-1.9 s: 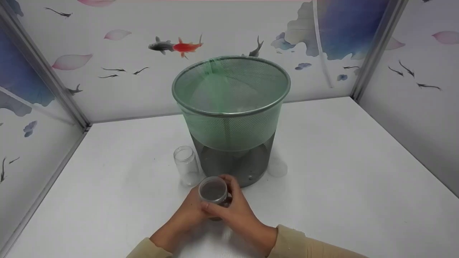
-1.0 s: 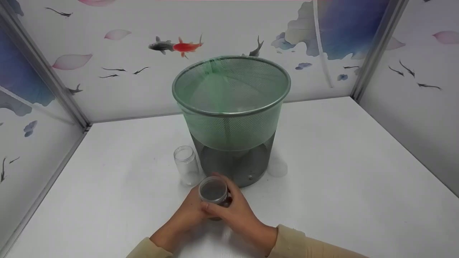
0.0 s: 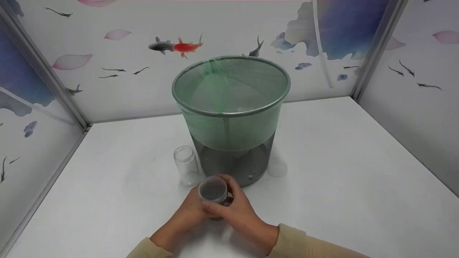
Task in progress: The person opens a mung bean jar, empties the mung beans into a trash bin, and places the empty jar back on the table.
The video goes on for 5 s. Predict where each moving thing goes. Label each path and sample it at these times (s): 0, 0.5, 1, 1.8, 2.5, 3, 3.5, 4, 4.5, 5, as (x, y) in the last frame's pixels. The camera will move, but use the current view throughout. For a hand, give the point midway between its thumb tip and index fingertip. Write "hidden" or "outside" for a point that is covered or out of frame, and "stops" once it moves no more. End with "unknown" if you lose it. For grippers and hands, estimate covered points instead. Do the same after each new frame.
clear plastic jar lid: (213, 188) (213, 188) (215, 186) (243, 185) (251, 200) (256, 200) (258, 200) stops
right hand: (213, 187) (213, 185) (214, 183) (239, 184) (244, 204) (256, 204) (258, 204) (259, 205) (257, 181) (279, 109)

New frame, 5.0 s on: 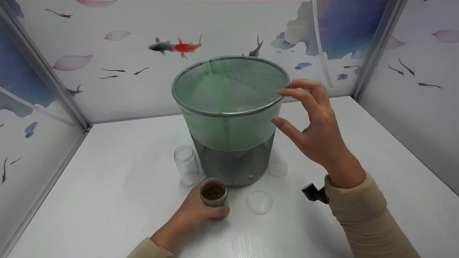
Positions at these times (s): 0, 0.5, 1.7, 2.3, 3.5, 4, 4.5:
clear mung bean jar: (214, 200) (214, 200) (191, 176) (155, 131) (165, 56) (171, 57) (174, 60)
left hand: (229, 194) (228, 195) (203, 164) (168, 115) (181, 60) (185, 61) (190, 62)
right hand: (278, 109) (261, 112) stops

